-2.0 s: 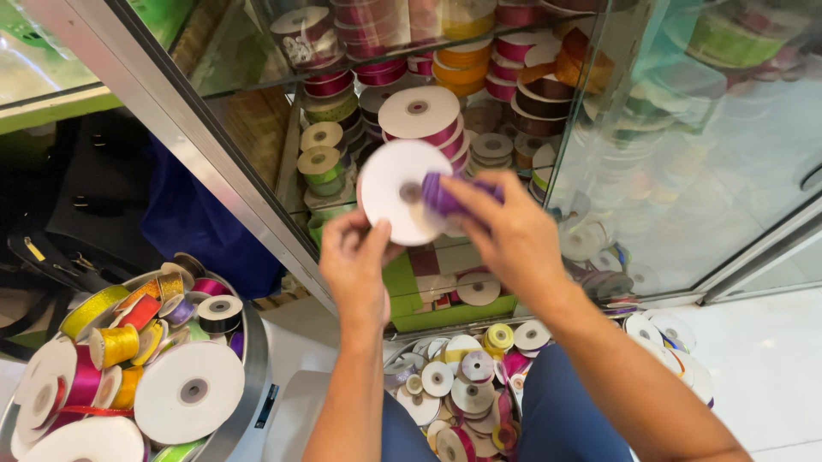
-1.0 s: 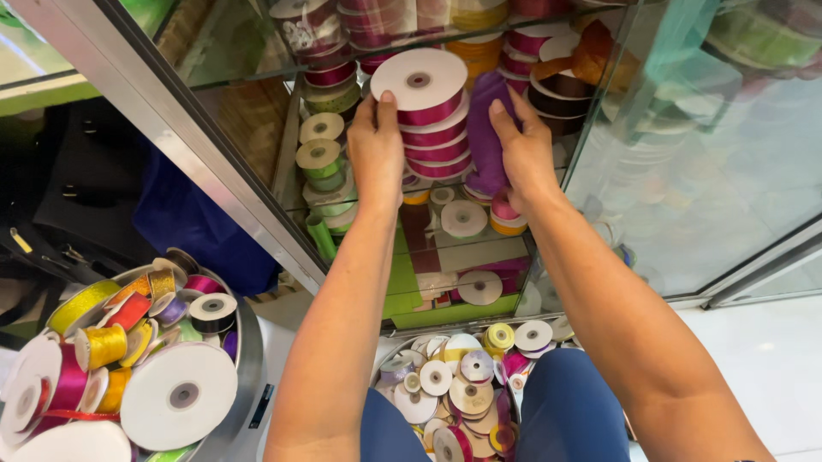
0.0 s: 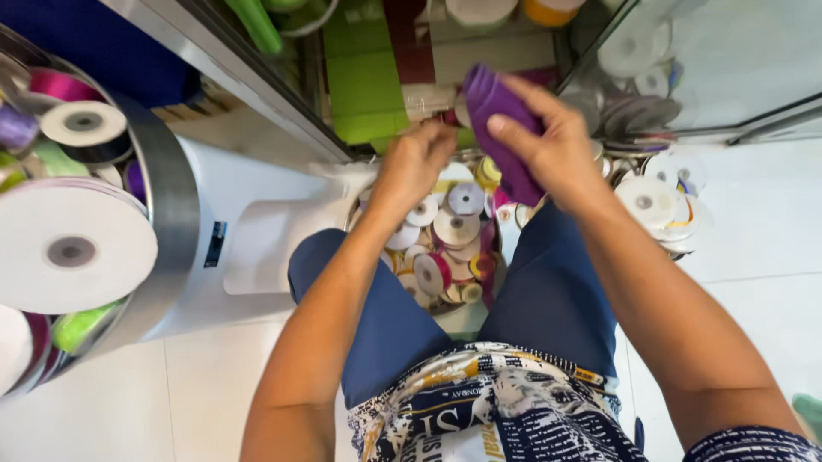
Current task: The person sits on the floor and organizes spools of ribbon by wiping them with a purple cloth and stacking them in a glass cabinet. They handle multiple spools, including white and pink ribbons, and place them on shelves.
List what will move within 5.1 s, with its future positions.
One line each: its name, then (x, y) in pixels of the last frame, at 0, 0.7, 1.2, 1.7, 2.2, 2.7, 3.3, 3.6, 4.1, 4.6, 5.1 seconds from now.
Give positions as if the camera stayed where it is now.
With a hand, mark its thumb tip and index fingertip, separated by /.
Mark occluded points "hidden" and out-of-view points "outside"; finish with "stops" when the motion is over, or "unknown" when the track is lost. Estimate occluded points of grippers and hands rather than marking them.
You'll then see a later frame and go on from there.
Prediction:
purple cloth: (501, 128) (469, 199) (467, 195) (476, 194) (458, 189) (481, 145) (472, 115) (458, 62) (462, 16) (408, 37) outside
white spool of dark pink ribbon: (433, 273) hidden hidden (466, 252) (449, 188) (458, 170) (434, 123) (441, 106) (380, 49) (376, 2) outside
left hand: (452, 148)/(456, 141) (453, 271)/(453, 267) (450, 276)/(451, 273) (461, 254)/(448, 239) (437, 199)/(418, 182) (441, 183)/(427, 146) (408, 146)/(392, 100) (414, 122)/(397, 63) (356, 94)/(320, 12) (348, 64)/outside outside
right hand: (485, 127)/(494, 82) (460, 198)/(458, 171) (458, 196)/(458, 169) (462, 191)/(465, 164) (460, 205)/(455, 180) (478, 168)/(475, 134) (474, 144)/(466, 101) (460, 108)/(449, 49) (467, 68)/(444, 2) (436, 82)/(394, 13) outside

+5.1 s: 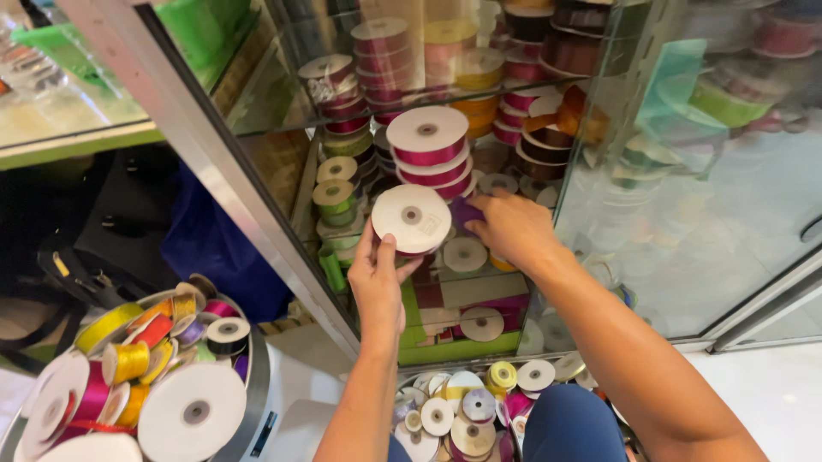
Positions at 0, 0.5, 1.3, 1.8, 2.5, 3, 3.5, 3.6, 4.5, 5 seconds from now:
purple cloth: (465, 213) (429, 199) (422, 151) (420, 152) (372, 142) (399, 149) (409, 186) (421, 184) (528, 283) (523, 318)
white spool of dark pink ribbon: (411, 218) (380, 181) (382, 143) (373, 136) (317, 74) (318, 62) hidden hidden hidden hidden
left hand: (388, 236)/(372, 217) (361, 188)/(345, 179) (369, 146)/(358, 143) (354, 147)/(345, 146) (321, 89)/(297, 86) (321, 87)/(306, 79) (315, 106)/(316, 93) (329, 112)/(330, 117) (432, 229)/(443, 221) (478, 433)/(485, 421)
right hand: (471, 224)/(469, 204) (431, 201)/(429, 187) (422, 155)/(423, 139) (412, 144)/(418, 126) (362, 130)/(365, 108) (394, 138)/(398, 118) (409, 189)/(409, 155) (419, 186)/(419, 151) (528, 269)/(527, 252) (510, 320)/(521, 295)

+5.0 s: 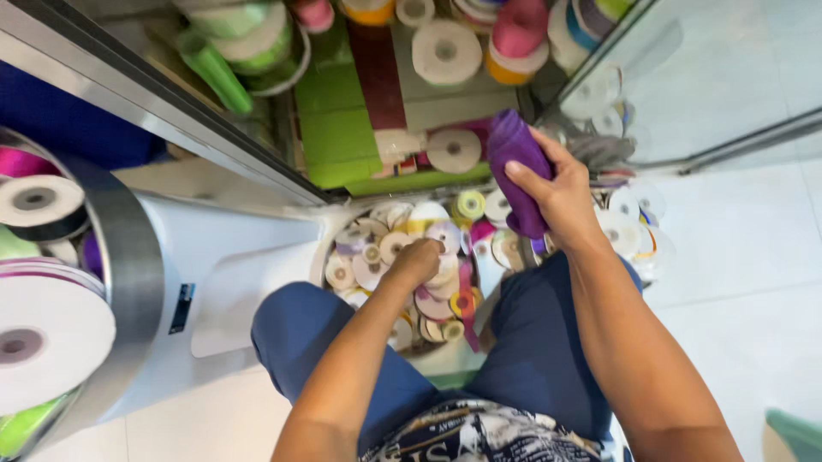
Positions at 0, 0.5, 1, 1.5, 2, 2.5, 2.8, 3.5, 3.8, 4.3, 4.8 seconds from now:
purple cloth: (518, 167) (499, 171) (491, 167) (482, 173) (474, 177) (465, 183) (460, 185) (456, 207) (425, 238) (460, 208) (471, 213)
white spool of pink ribbon with loose end: hidden hidden hidden hidden hidden hidden hidden (411, 238) (422, 226) (439, 229) (429, 210)
left hand: (437, 268)/(444, 255) (441, 305)/(435, 305) (435, 271)/(413, 287) (400, 282)/(390, 289) (388, 304)/(377, 316) (421, 282)/(408, 288) (422, 284)/(415, 288) (402, 252)/(392, 255) (407, 249)/(400, 249) (424, 252)/(415, 252) (406, 241)/(398, 240)
right hand: (501, 170)/(520, 131) (485, 176)/(500, 138) (474, 174)/(488, 134) (466, 179)/(478, 141) (456, 182)/(467, 144) (446, 186)/(457, 150) (443, 190)/(454, 154) (446, 213)/(448, 182) (430, 255)/(425, 225) (464, 234)/(460, 196) (477, 236)/(467, 204)

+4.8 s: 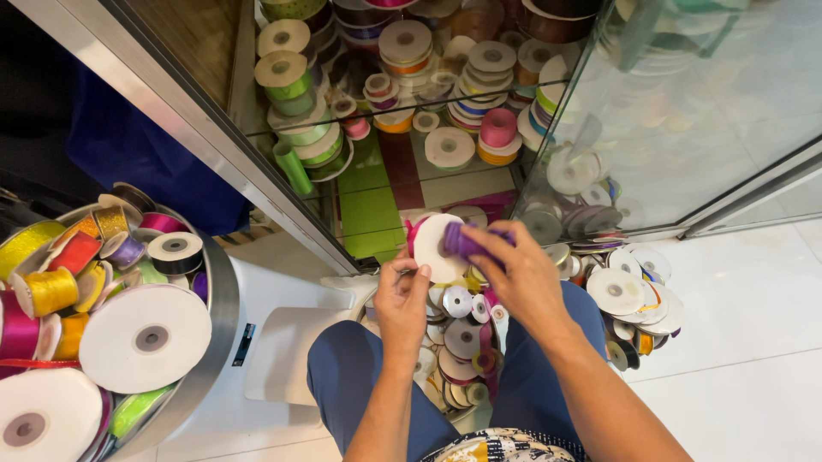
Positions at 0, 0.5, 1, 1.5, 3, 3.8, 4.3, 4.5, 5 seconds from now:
purple cloth: (467, 240) (449, 251) (469, 187) (464, 167) (487, 151) (468, 276) (460, 277) (460, 276) (467, 272)
white spool of pink ribbon with loose end: (439, 248) (439, 232) (450, 214) (438, 155) hidden hidden hidden hidden hidden
thin white spool of magenta ribbon: (464, 338) (464, 338) (464, 338) (464, 338) (464, 338) (464, 338) (464, 338) (467, 334) (437, 292)
left hand: (422, 272)/(416, 271) (423, 260)/(417, 259) (432, 237)/(425, 236) (413, 185)/(408, 182) (424, 120)/(418, 137) (448, 358)/(441, 362) (465, 346)/(452, 353) (468, 337)/(459, 337) (426, 308)/(417, 309)
right hand: (474, 259)/(464, 233) (460, 270)/(446, 245) (473, 211)/(464, 181) (472, 190)/(457, 157) (477, 150)/(481, 116) (463, 274)/(464, 258) (459, 276)/(455, 259) (457, 274)/(454, 257) (465, 272)/(460, 251)

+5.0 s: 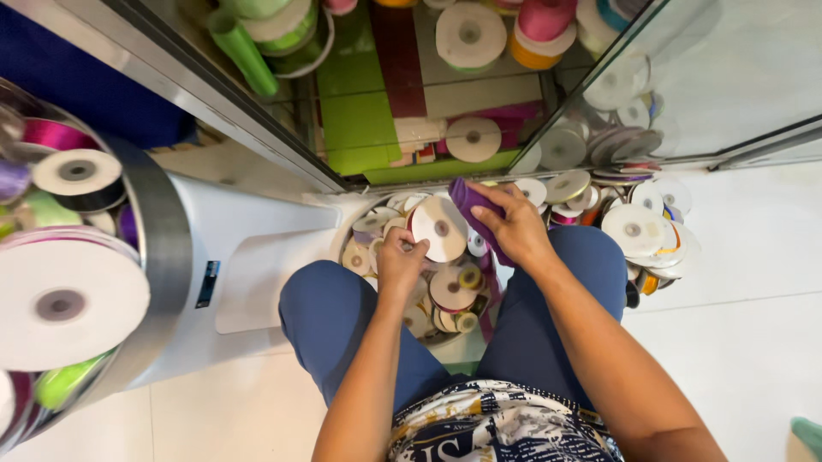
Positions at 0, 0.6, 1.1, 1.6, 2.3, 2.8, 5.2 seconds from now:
purple cloth: (477, 212) (460, 232) (465, 201) (464, 195) (464, 188) (489, 186) hidden
thin white spool of magenta ribbon: (438, 230) (447, 207) (460, 215) (456, 209) (451, 200) (442, 193) hidden
left hand: (424, 244)/(414, 245) (425, 233)/(414, 231) (436, 238)/(426, 236) (431, 233)/(421, 233) (425, 224)/(415, 224) (410, 220)/(399, 220) unknown
right hand: (474, 211)/(470, 185) (466, 246)/(456, 224) (465, 223)/(459, 196) (463, 220)/(458, 191) (465, 215)/(459, 185) (488, 212)/(485, 179) unknown

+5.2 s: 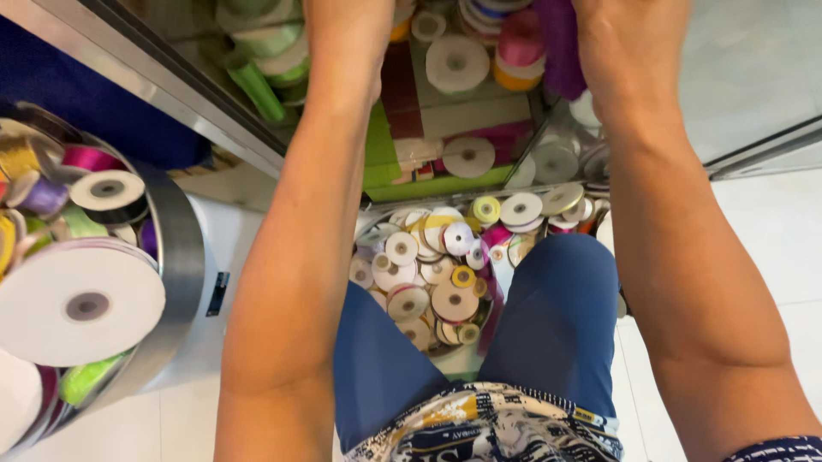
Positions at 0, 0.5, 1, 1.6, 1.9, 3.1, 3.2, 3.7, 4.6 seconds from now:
purple cloth: hidden (467, 219) (448, 245) (450, 243) (455, 237) (439, 204) (430, 219) (457, 181) (445, 166)
white spool of pink ribbon: (455, 300) (455, 300) (455, 300) (458, 292) (435, 262) (440, 215) (432, 209) (441, 212) (432, 203)

